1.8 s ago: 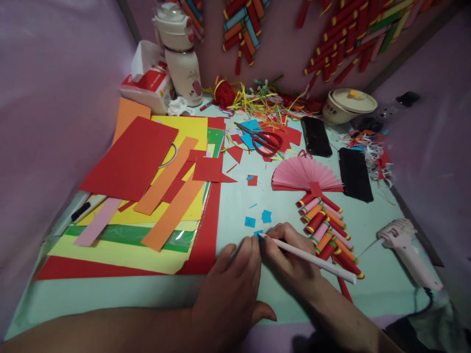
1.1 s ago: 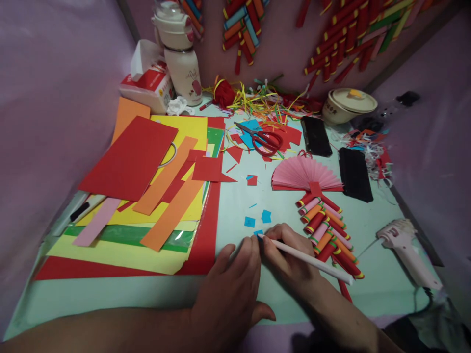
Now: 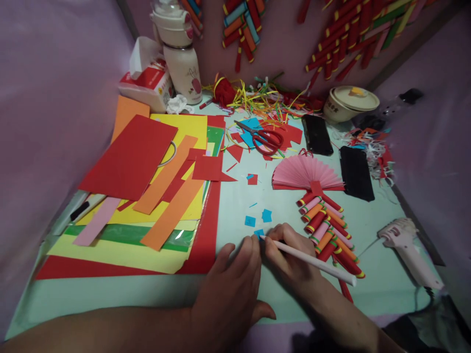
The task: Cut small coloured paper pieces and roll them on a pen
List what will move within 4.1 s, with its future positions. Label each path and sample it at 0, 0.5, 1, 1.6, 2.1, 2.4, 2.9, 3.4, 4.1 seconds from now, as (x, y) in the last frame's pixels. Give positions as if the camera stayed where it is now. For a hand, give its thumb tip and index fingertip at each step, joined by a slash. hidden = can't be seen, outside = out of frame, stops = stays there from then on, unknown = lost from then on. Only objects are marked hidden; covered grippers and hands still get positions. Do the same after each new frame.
white pen: (309, 259) (316, 261) (280, 232) (282, 232) (279, 252) (275, 252) (280, 259) (280, 260) (314, 258)
small blue paper square: (250, 222) (250, 222) (246, 215) (244, 212) stops
small blue paper square: (259, 233) (259, 234) (255, 224) (253, 218) stops
small blue paper square: (267, 215) (267, 215) (267, 214) (270, 216) (266, 238) (259, 233) stops
left hand: (277, 310)/(262, 248) (276, 309)/(261, 248) (274, 291)/(256, 235) (274, 291)/(254, 231) (267, 279)/(255, 240) (266, 278)/(258, 243) (275, 297)/(261, 244) (276, 306)/(260, 243) (272, 304)/(261, 239)
right hand: (266, 240)/(274, 251) (273, 236)/(276, 245) (270, 221)/(270, 212) (277, 216)/(279, 216) (277, 236)/(269, 238) (269, 240)/(263, 244) (267, 240)/(261, 242) (266, 240)/(264, 244) (271, 234)/(277, 242)

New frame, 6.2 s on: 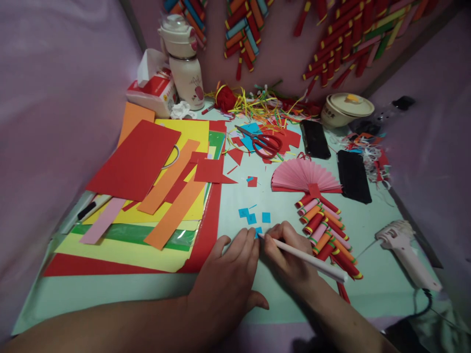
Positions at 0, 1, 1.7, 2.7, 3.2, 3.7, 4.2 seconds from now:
white pen: (304, 256) (306, 258) (306, 285) (313, 260) stops
small blue paper square: hidden (259, 232) (251, 224) stops
small blue paper square: (266, 218) (266, 218) (263, 238) stops
right hand: (266, 237)/(273, 246) (270, 237)/(277, 247) (275, 241)/(266, 233) (272, 238)/(281, 247) (272, 239)/(282, 249) (272, 239)/(281, 249) (275, 239)/(285, 252)

